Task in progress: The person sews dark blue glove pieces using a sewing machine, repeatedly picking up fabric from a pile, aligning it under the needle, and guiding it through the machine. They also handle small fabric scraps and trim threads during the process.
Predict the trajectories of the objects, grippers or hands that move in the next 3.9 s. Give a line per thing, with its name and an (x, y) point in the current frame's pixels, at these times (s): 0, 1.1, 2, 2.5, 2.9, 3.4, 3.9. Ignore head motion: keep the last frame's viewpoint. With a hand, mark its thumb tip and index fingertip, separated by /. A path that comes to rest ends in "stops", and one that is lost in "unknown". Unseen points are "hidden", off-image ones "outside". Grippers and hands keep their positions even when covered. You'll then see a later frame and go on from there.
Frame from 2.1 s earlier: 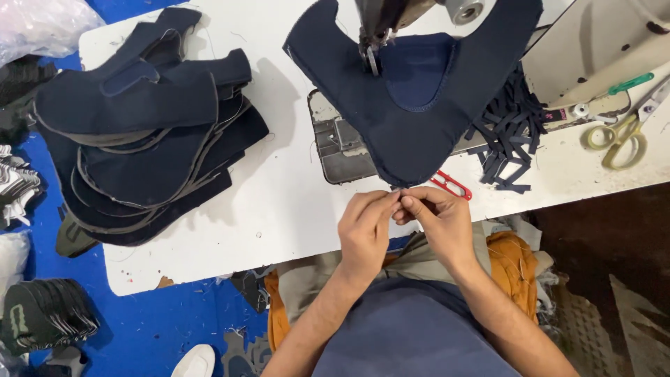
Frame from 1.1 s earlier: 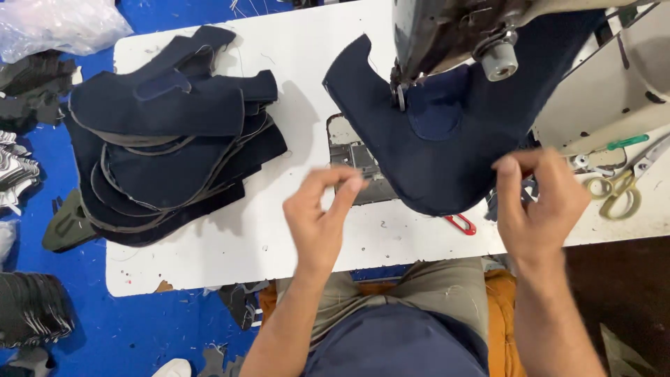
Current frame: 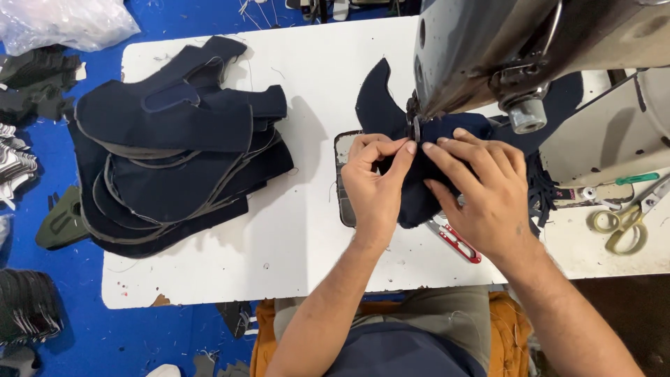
navy U-shaped fabric piece: (421, 176) (439, 172) (448, 181) stops
small navy fabric strip: hidden hidden hidden (421, 249) (424, 248) (421, 250) (371, 203)
left hand: (411, 147)/(408, 144) (407, 137)/(386, 124) (370, 241)/(357, 226) (417, 253)/(416, 245) (420, 258)/(422, 251) (417, 255)/(412, 245) (374, 212)/(371, 205)
right hand: (430, 182)/(429, 148) (511, 166)/(507, 152) (495, 163)/(502, 143) (429, 259)/(429, 249) (427, 254)/(423, 250) (428, 257)/(426, 250) (517, 209)/(515, 205)

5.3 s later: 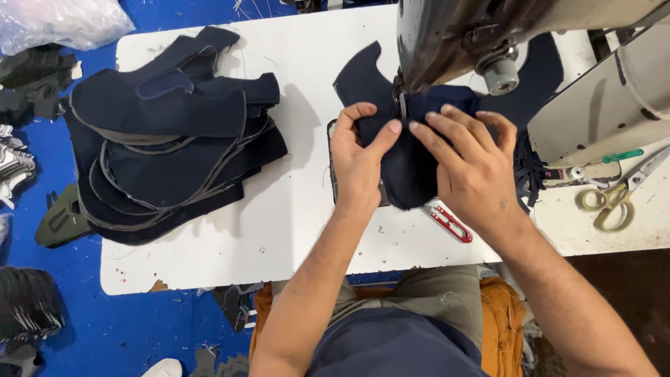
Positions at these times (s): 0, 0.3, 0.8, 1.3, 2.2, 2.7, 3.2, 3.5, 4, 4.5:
navy U-shaped fabric piece: (414, 152) (419, 149) (443, 143) (433, 148) (433, 148) (433, 148) (433, 148) (433, 148) (415, 140) (410, 144)
small navy fabric strip: hidden hidden hidden hidden (416, 229) (417, 230) (407, 249) (384, 155) (397, 134) hidden
left hand: (395, 123)/(376, 109) (399, 117)/(381, 101) (408, 118)/(391, 102) (367, 226)/(358, 212) (409, 235)/(404, 230) (413, 240)/(411, 229) (397, 247)/(399, 246) (380, 164)/(378, 157) (392, 138)/(389, 137) (393, 135)/(377, 124)
right hand: (446, 149)/(418, 125) (459, 154)/(424, 121) (663, 176)/outside (491, 136)/(500, 125) (426, 235)/(427, 233) (424, 235)/(420, 231) (416, 254)/(415, 246) (451, 164)/(451, 147) (412, 165)/(419, 150) (415, 161)/(412, 134)

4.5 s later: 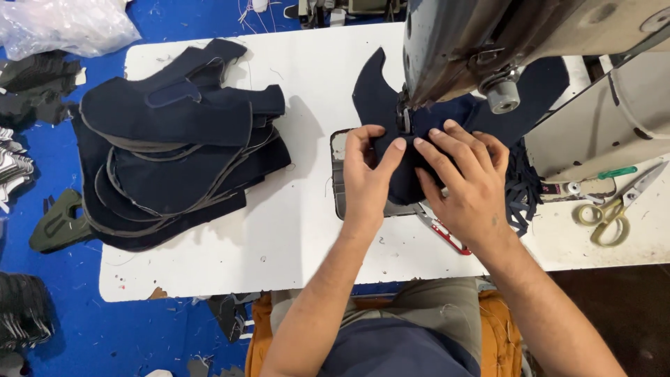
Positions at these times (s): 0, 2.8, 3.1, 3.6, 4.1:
navy U-shaped fabric piece: (414, 152) (380, 148) stops
navy U-shaped fabric piece: (167, 113) (192, 114) (186, 193) (399, 282) (405, 299)
left hand: (400, 142)/(384, 131) (139, 91)/(83, 103) (124, 244)/(90, 249) (358, 256)/(356, 218) (359, 225)/(344, 200)
right hand: (421, 168)/(420, 142) (587, 217)/(576, 209) (378, 283)/(366, 269) (435, 271)/(434, 249) (440, 285)/(440, 260)

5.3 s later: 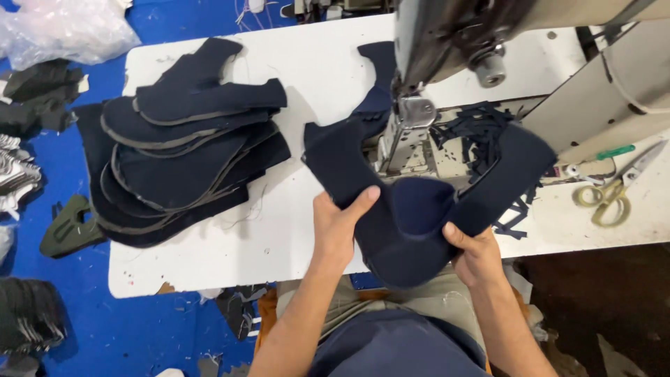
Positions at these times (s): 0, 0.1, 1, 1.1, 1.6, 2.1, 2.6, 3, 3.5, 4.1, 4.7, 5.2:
navy U-shaped fabric piece: (414, 243) (422, 215) (431, 173) (431, 173) (431, 173) (431, 173) (431, 173) (431, 173) (431, 173) (409, 160) (407, 165) (401, 166)
small navy fabric strip: hidden hidden hidden hidden hidden (406, 229) (409, 230) (411, 237) (349, 191) (405, 117) (403, 114) hidden
left hand: (375, 191)/(368, 178) (388, 156)/(382, 150) (350, 200)/(358, 201) (358, 206)/(361, 207) (398, 229)/(396, 226) (399, 222)/(400, 216) (399, 225)/(396, 217) (399, 228)/(402, 224) (350, 195)/(351, 191) (400, 120)/(398, 118) (399, 118)/(396, 116) (392, 111)/(374, 103)
right hand: (448, 227)/(453, 198) (460, 203)/(466, 173) (493, 184)/(489, 184) (509, 166)/(510, 160) (426, 230)/(425, 218) (412, 225)/(409, 229) (418, 233)/(420, 226) (419, 231)/(418, 228) (510, 179)/(503, 175) (419, 151)/(423, 130) (415, 149)/(414, 117) (414, 138)/(410, 108)

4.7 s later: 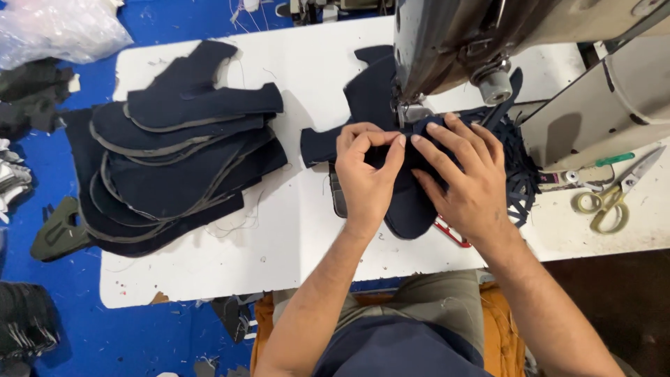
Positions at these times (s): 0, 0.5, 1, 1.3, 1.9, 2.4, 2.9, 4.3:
navy U-shaped fabric piece: (319, 145) (319, 145) (319, 145) (319, 145) (319, 145) (313, 45) (329, 13) hidden
navy U-shaped fabric piece: (408, 183) (403, 182) (407, 177) (432, 172) stops
red thread snips: (451, 232) (451, 232) (451, 232) (451, 232) (451, 232) (551, 152) hidden (460, 231)
left hand: (401, 140)/(398, 138) (394, 132)/(374, 123) (390, 124)/(369, 121) (396, 119)/(377, 117) (376, 192)/(381, 189) (363, 78)/(382, 78) (366, 26)/(376, 37) (368, 219)/(370, 216)
right hand: (419, 171)/(417, 140) (417, 161)/(413, 131) (425, 153)/(414, 126) outside/(656, 94) (507, 214)/(511, 187) (549, 150)/(565, 146) (508, 65)/(494, 22) (488, 145)/(487, 130)

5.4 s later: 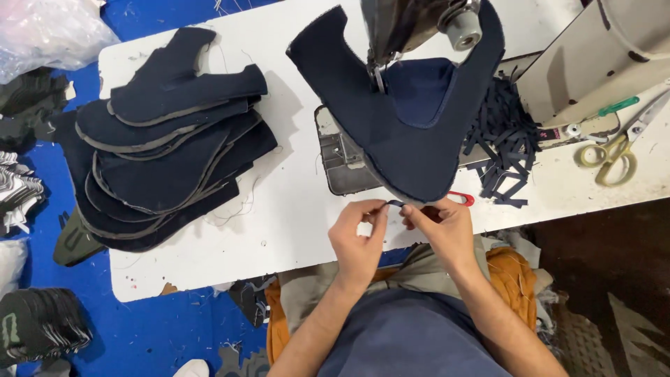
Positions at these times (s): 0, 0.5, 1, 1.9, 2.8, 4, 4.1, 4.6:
navy U-shaped fabric piece: (414, 138) (414, 138) (414, 138) (378, 128) (372, 132) (407, 144) stops
small navy fabric strip: (395, 203) (400, 206) (396, 216) (359, 91) hidden hidden hidden hidden
left hand: (384, 208)/(378, 204) (393, 217)/(398, 206) (388, 218)/(388, 213) (352, 95)/(349, 95) (348, 88)/(324, 82) (347, 202)/(340, 195) (345, 201)/(342, 196) (349, 202)/(347, 200)
right hand: (409, 208)/(407, 208) (407, 211)/(404, 210) (405, 219)/(406, 210) (379, 128)/(379, 104) (379, 116)/(370, 83) (456, 88)/(462, 80) (458, 90)/(464, 81) (471, 96)/(462, 89)

